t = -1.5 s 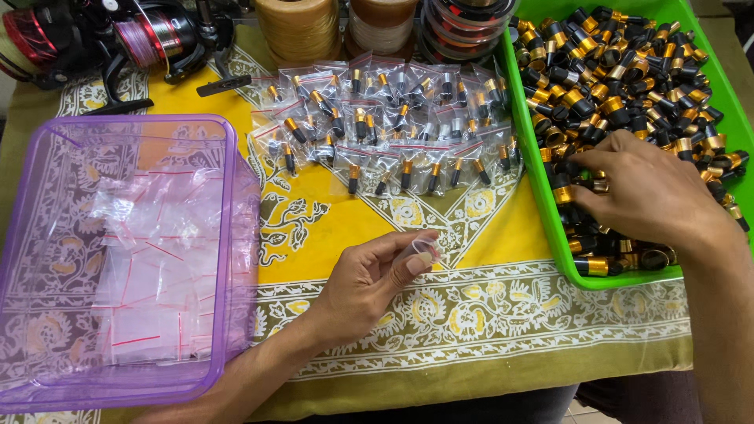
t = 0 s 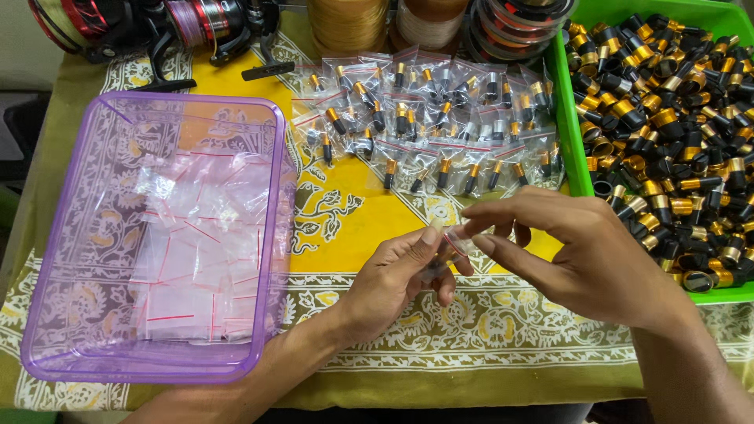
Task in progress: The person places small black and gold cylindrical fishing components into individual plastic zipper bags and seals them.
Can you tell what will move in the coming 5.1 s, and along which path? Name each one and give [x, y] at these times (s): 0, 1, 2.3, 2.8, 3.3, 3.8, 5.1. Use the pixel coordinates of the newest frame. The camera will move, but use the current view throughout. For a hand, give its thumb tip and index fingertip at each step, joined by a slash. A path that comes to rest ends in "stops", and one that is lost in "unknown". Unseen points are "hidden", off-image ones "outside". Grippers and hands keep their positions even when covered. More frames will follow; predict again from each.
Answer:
small clear zipper bag: [445, 253] [446, 251] [443, 262] [435, 256] [438, 251] [458, 218] [352, 178]
black and gold cylindrical component: [437, 266] [445, 260] [443, 273] [434, 266] [437, 261] [457, 228] [355, 184]
left hand: [434, 233]/[476, 240] [443, 239]/[445, 237] [440, 241]/[443, 241] [430, 231]/[430, 237] [428, 230]/[428, 231] [451, 247]/[416, 237] [475, 348]/[456, 331]
right hand: [484, 250]/[463, 221] [463, 251]/[466, 217] [448, 247]/[453, 251] [455, 242]/[458, 248] [456, 237]/[464, 243] [474, 212]/[471, 204] [376, 217]/[380, 206]

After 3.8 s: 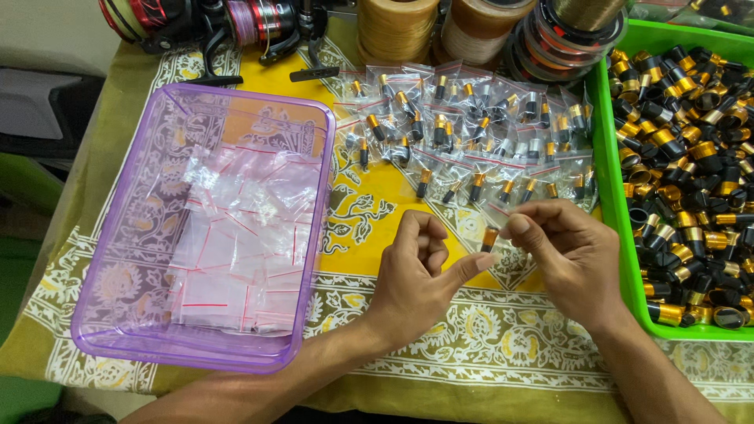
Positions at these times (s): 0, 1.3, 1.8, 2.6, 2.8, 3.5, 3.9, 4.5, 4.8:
small clear zipper bag: [491, 231] [388, 181] stops
black and gold cylindrical component: [489, 240] [390, 188] stops
small clear zipper bag: hidden hidden hidden hidden hidden [332, 205] [504, 300] [491, 251] [493, 255]
left hand: [489, 259]/[453, 246] [505, 362]/[483, 344] [507, 372]/[498, 363] [145, 273]/[220, 273] [190, 274]/[210, 266] [308, 219]/[298, 219] [489, 298]/[495, 291] [495, 258]/[488, 254] [490, 258]/[486, 270]
right hand: [512, 226]/[508, 218] [411, 223]/[415, 212] [410, 248]/[426, 242] [412, 252]/[427, 250] [412, 252]/[428, 250] [416, 253]/[428, 250] [574, 253]/[521, 231] [504, 247]/[500, 243] [505, 245]/[509, 260]

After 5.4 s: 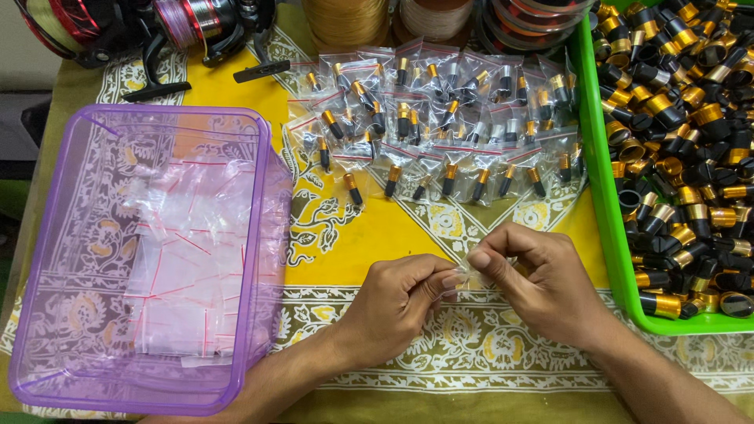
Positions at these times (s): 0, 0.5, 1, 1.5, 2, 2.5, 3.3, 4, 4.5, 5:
small clear zipper bag: [464, 276] [448, 264] [452, 282] [463, 278] [456, 280] [457, 280] [463, 283] [439, 274] [436, 269] [441, 273]
black and gold cylindrical component: hidden hidden hidden hidden hidden hidden outside [461, 261] [445, 263] [444, 280]
left hand: [457, 278]/[458, 288] [458, 278]/[457, 243] [470, 298]/[461, 259] [479, 301]/[468, 260] [477, 298]/[467, 270] [475, 300]/[468, 262] [478, 303]/[473, 263] [470, 290]/[458, 248] [461, 282]/[451, 247] [470, 297]/[452, 238]
right hand: [476, 253]/[481, 271] [479, 271]/[456, 260] [465, 313]/[461, 303] [552, 277]/[542, 246] outside outside outside [469, 275]/[467, 249] [461, 281]/[454, 258] [466, 273]/[451, 263]

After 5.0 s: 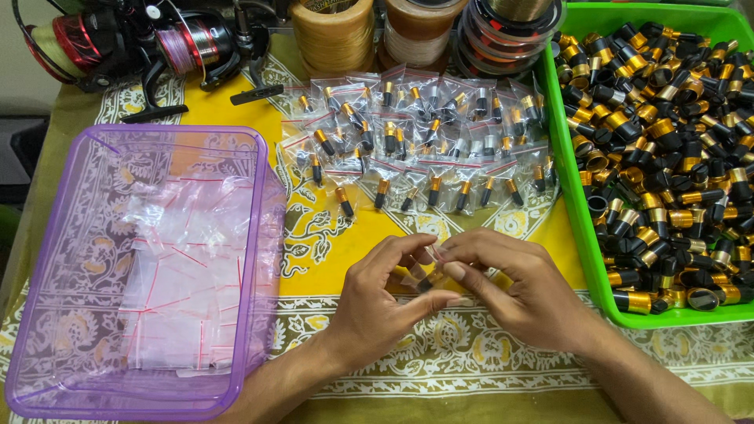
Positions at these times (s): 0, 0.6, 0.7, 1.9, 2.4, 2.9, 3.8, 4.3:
small clear zipper bag: [426, 274] [453, 262] [459, 261] [445, 269] [437, 270] [442, 280] stops
black and gold cylindrical component: [429, 280] [455, 268] [456, 266] [444, 275] [436, 277] [441, 289] stops
left hand: [454, 295]/[436, 242] [450, 291]/[448, 268] [449, 287]/[448, 272] [433, 266]/[433, 260] [426, 261]/[427, 262] [430, 267]/[433, 266] [431, 268]/[433, 266] [429, 266]/[429, 271]
right hand: [449, 273]/[435, 264] [477, 256]/[468, 248] [479, 253]/[471, 244] [459, 261]/[458, 260] [449, 265]/[447, 259] [444, 271]/[448, 272] [439, 275]/[442, 273] [442, 277]/[445, 276]

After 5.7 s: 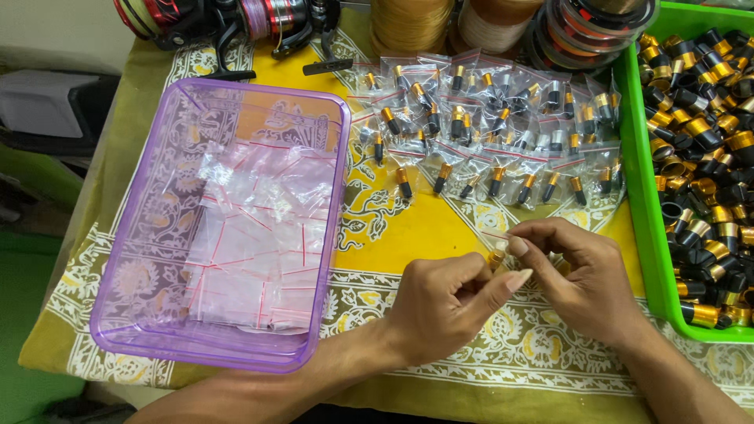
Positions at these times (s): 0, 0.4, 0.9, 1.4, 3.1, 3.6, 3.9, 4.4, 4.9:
small clear zipper bag: [501, 252] [488, 253] [447, 227] [380, 174] stops
black and gold cylindrical component: [496, 259] [486, 263] [446, 236] [380, 184] [379, 177] stops
left hand: [517, 283]/[475, 303] [528, 320]/[486, 329] [526, 344]/[486, 345] [524, 343]/[483, 344] unknown
right hand: [512, 249]/[509, 237] [506, 245]/[503, 239] [460, 219]/[458, 215] [386, 155]/[387, 151] [428, 265]/[426, 239] stops

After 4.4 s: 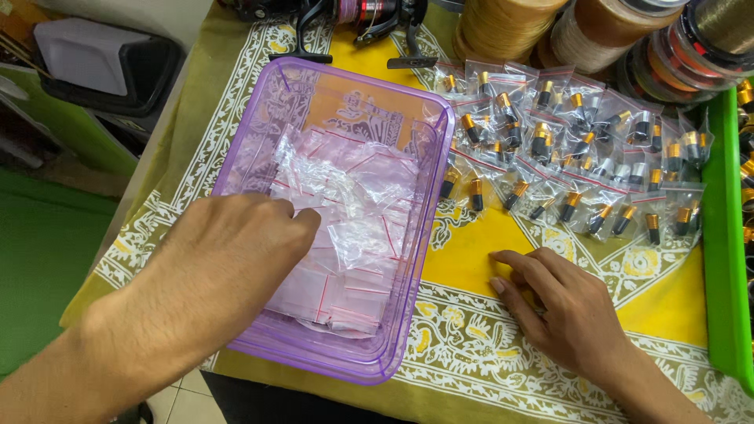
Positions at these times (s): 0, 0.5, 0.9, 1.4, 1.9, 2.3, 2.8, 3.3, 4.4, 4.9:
small clear zipper bag: hidden hidden hidden [444, 266] [639, 381] [594, 282] [588, 283] [601, 293] [606, 283] [592, 301]
left hand: [257, 248]/[284, 250] [250, 253]/[272, 261] [312, 284]/[252, 279] [408, 287]/[402, 268] [616, 395]/[596, 380] [603, 299]/[590, 303] [588, 285]/[575, 299] [594, 292]/[579, 322] [588, 284]/[584, 296] [622, 330]/[605, 280]
right hand: [497, 284]/[496, 256] [499, 283]/[498, 258] [499, 283]/[498, 258] [502, 289]/[500, 259] [731, 313]/[590, 273] [617, 288]/[604, 270] [600, 277]/[590, 280] [621, 274]/[621, 318] [637, 303]/[604, 280] [626, 331]/[585, 297]

